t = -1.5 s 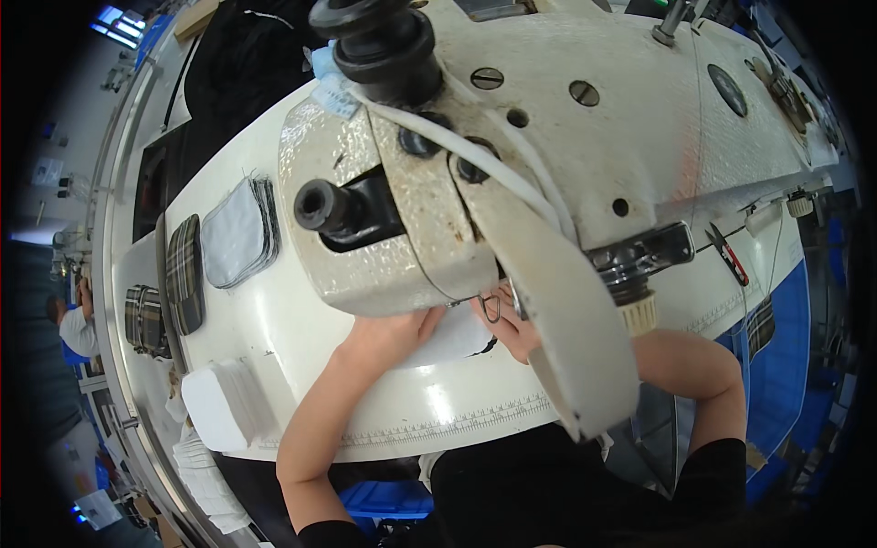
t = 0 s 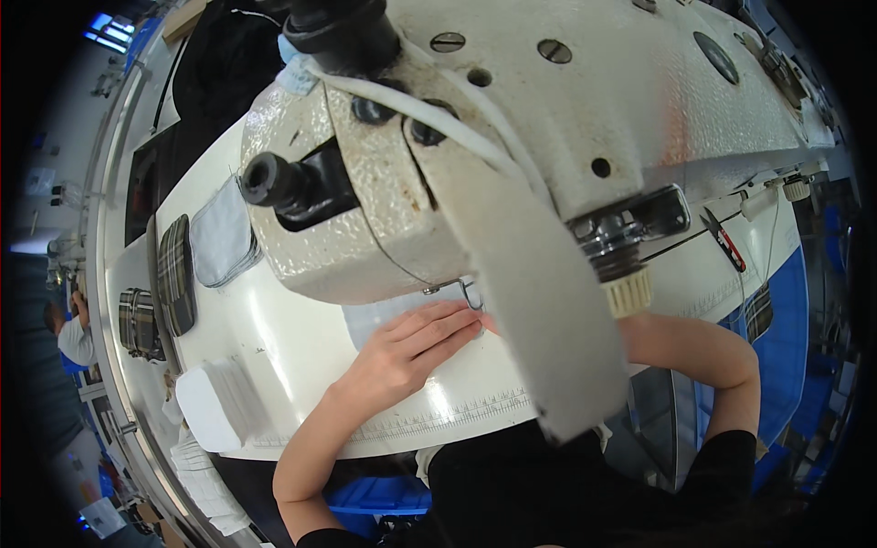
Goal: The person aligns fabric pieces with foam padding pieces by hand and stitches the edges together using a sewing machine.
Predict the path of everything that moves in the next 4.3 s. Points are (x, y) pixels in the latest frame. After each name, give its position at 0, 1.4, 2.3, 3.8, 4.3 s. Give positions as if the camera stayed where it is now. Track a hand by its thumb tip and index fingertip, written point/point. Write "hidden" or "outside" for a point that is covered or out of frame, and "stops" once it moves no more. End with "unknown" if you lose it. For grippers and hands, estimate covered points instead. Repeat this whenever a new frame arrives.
white padding and plaid fabric layered piece: (408, 312) (437, 323) (403, 313) hidden (377, 324)
left hand: (438, 347)/(476, 321) (422, 302)/(423, 290) (436, 340)/(470, 303) (417, 300)/(425, 276) (442, 331)/(456, 308)
right hand: (516, 331)/(502, 316) (518, 275)/(519, 273) (519, 277)/(521, 275) (515, 281)/(525, 275) (518, 279)/(528, 273)

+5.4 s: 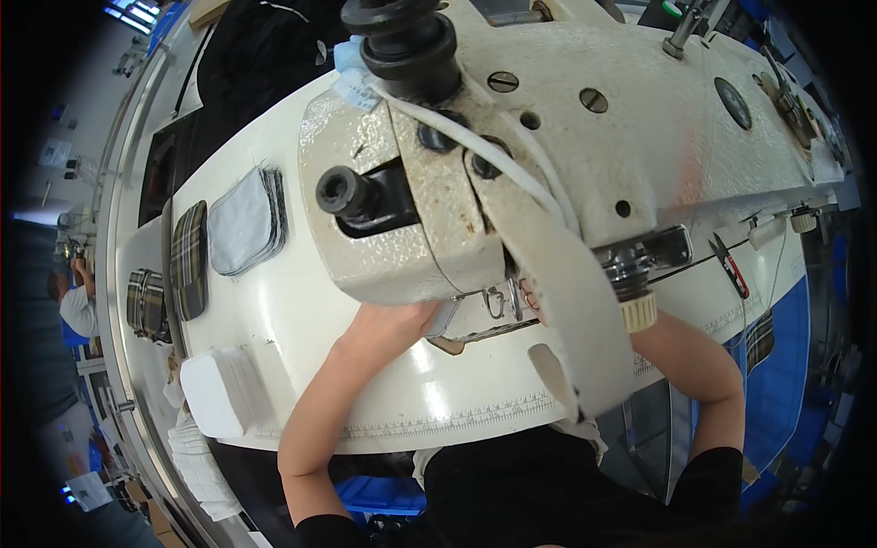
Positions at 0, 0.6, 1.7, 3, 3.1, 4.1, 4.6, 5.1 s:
white padding and plaid fabric layered piece: (441, 315) (398, 270) (250, 217) (241, 223) stops
dark plaid fabric piece: hidden (660, 244) (660, 244) (422, 356) (415, 354) (411, 345) (411, 345) (476, 318)
white foam padding piece: (211, 395) (211, 395) (211, 395) (211, 395) (211, 395) (178, 404) (351, 412) (422, 357)
left hand: (439, 299)/(449, 271) (431, 285)/(426, 240) (289, 230)/(256, 196) (416, 371)/(416, 327) (409, 370)/(410, 328) (167, 423)/(165, 402) (350, 394)/(332, 363) (434, 306)/(432, 300)
right hand: (532, 292)/(536, 289) (539, 288)/(523, 265) (539, 287)/(539, 283) (490, 377)/(471, 348) (489, 379)/(470, 352) (274, 432)/(239, 410) (366, 388)/(359, 386) (495, 364)/(453, 346)

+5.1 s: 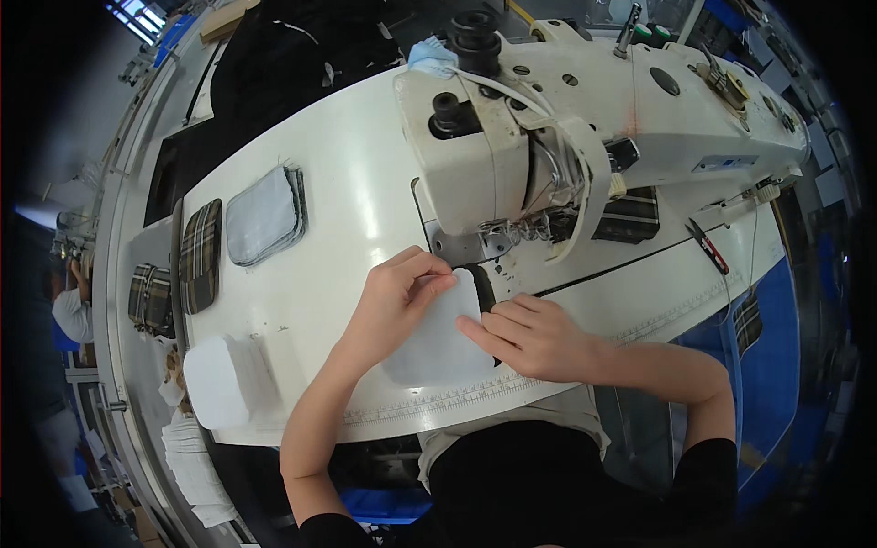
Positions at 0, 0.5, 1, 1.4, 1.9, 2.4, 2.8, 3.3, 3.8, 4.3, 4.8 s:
dark plaid fabric piece: (484, 293) (497, 361) (497, 361) (497, 363) (496, 330) (500, 316) hidden hidden hidden hidden hidden
white foam padding piece: (436, 329) (444, 332) (447, 333) (435, 327) (448, 317) (441, 290) (434, 298) (429, 301) (460, 312) (457, 319) (455, 326)
left hand: (445, 284)/(443, 280) (450, 289)/(448, 275) (458, 285)/(449, 270) (462, 309)/(469, 288) (446, 300)/(452, 276) (478, 320)/(477, 268) (473, 328)/(484, 309) (469, 336)/(489, 311) (433, 323)/(463, 293) (435, 282)/(437, 272) (465, 300)/(449, 283)
right hand: (502, 340)/(464, 319) (504, 341)/(492, 316) (512, 340)/(491, 310) (510, 343)/(491, 313) (517, 300)/(493, 271) (512, 299)/(492, 268) (531, 339)/(512, 320) (528, 342)/(511, 323) (526, 304)/(530, 300) (527, 277)/(529, 276) (525, 279)/(528, 277)

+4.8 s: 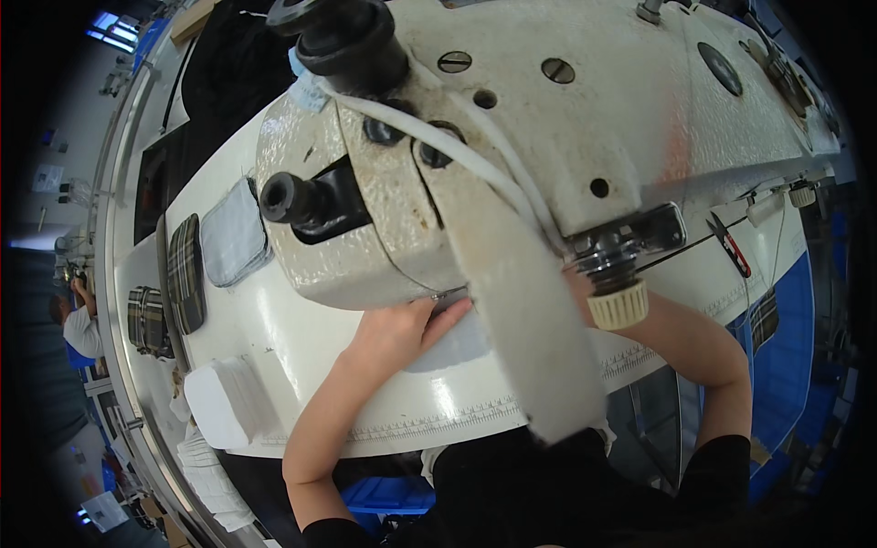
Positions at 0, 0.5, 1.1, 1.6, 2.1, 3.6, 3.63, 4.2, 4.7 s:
white foam padding piece: (445, 338) (407, 317) (383, 324) (364, 329) hidden hidden hidden (382, 257) (401, 372)
left hand: (455, 310)/(437, 292) (442, 351)/(473, 330) (420, 317)/(439, 288) (446, 329)/(446, 313) (427, 309)/(432, 301) (427, 307)/(439, 282) (426, 304)/(438, 281) (436, 267)/(433, 237) (442, 433)/(438, 360)
right hand: (522, 285)/(525, 282) (523, 285)/(528, 281) (524, 286)/(528, 284) (523, 287)/(525, 283) (519, 287)/(526, 283) (525, 282)/(528, 281) (525, 281)/(528, 281) (528, 277)/(515, 264) (525, 265)/(527, 264)

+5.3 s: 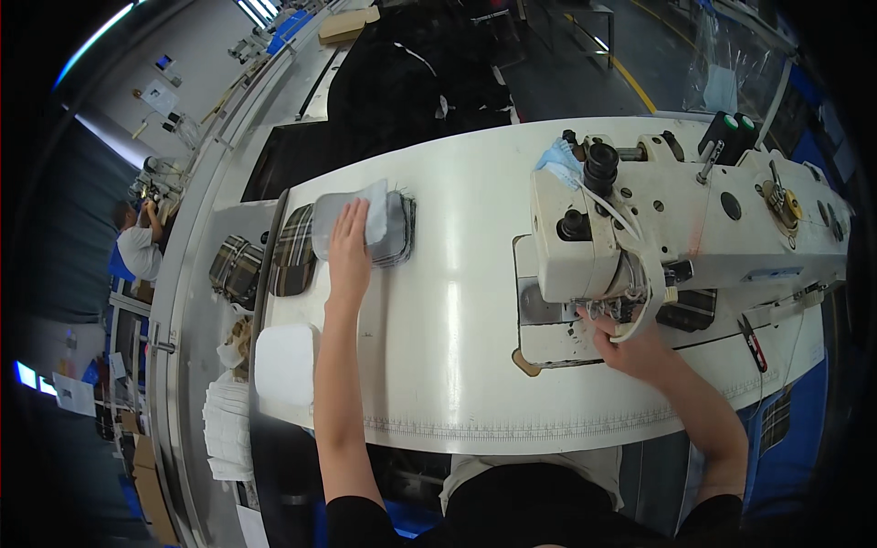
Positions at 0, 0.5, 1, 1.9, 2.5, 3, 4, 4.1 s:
white foam padding piece: (349, 222) (367, 228) (376, 227) stops
dark plaid fabric piece: (689, 308) (689, 308) (679, 307) (496, 374) (461, 366) (461, 366) (569, 386) (569, 386)
white foam padding piece: (284, 363) (284, 363) (284, 363) (284, 363) (293, 354) (363, 394) (523, 366) (523, 366)
left hand: (350, 243)/(359, 197) (384, 241)/(377, 217) (410, 328)/(419, 301) (340, 369)/(341, 355) (299, 369)/(299, 362) (379, 404)/(370, 379) (529, 327)/(527, 320) (528, 328)/(526, 319)
right hand: (597, 334)/(604, 335) (643, 328)/(643, 315) (685, 286)/(690, 269) (564, 394)/(547, 369) (352, 408)/(319, 378) (392, 374)/(382, 377) (569, 389)/(560, 366) (569, 388)/(560, 366)

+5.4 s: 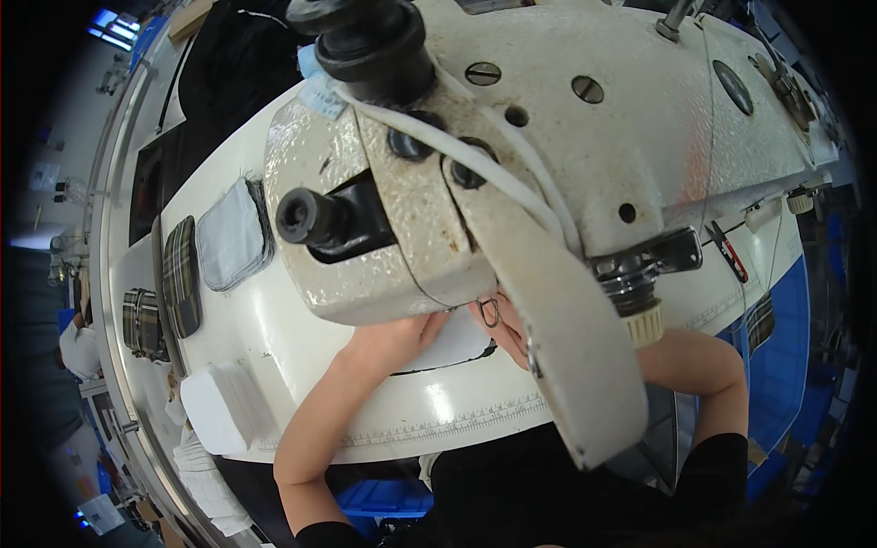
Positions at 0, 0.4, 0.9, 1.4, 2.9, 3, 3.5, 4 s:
white foam padding piece: (438, 338) (439, 334) (420, 324) (413, 327) (434, 361) (436, 354) (438, 330) (399, 329)
left hand: (441, 315)/(445, 288) (455, 317)/(453, 284) (465, 355)/(477, 340) (464, 357)/(477, 338) (449, 315)/(434, 291) (438, 314)/(427, 300) (378, 323)/(393, 308) (443, 361)/(470, 337)
right hand: (515, 327)/(491, 295) (518, 319)/(490, 292) (531, 357)/(509, 341) (525, 360)/(508, 344) (517, 289)/(521, 285) (518, 287)/(522, 283) (532, 309)/(549, 304) (526, 292)/(532, 290)

